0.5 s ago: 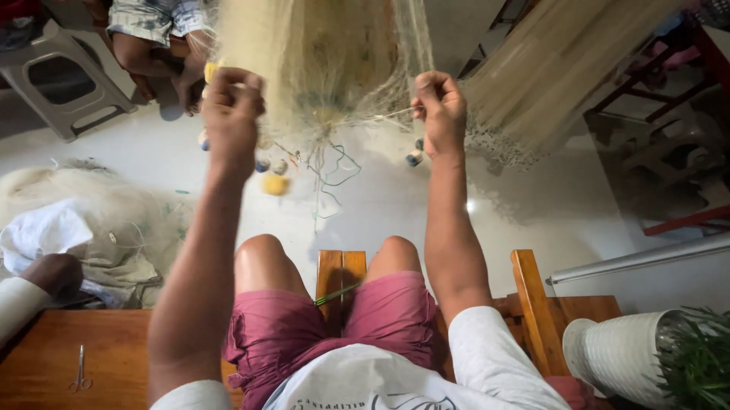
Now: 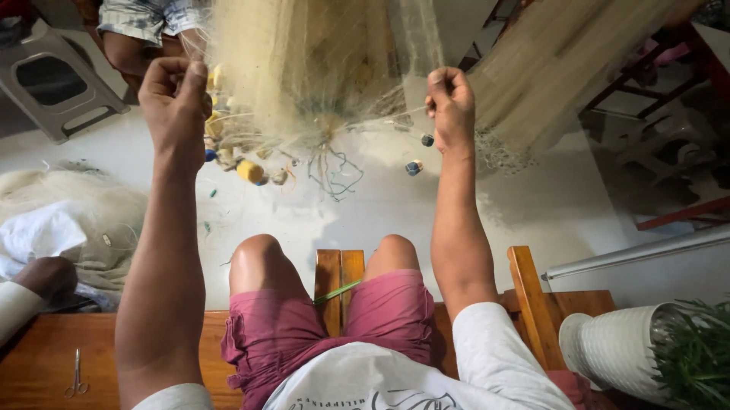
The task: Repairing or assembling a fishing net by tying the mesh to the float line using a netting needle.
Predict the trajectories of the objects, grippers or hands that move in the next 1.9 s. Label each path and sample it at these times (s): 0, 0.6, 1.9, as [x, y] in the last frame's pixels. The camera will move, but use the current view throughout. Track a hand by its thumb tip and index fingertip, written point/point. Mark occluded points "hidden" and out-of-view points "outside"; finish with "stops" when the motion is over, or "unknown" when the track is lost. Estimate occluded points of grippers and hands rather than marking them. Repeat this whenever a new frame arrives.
pale mesh fishing net with floats: [319, 77] [301, 75] [308, 76]
left hand: [200, 62]/[195, 74] [290, 91]/[244, 57] [209, 79]/[200, 62]
right hand: [433, 72]/[435, 78] [374, 96]/[379, 111] [409, 80]/[409, 84]

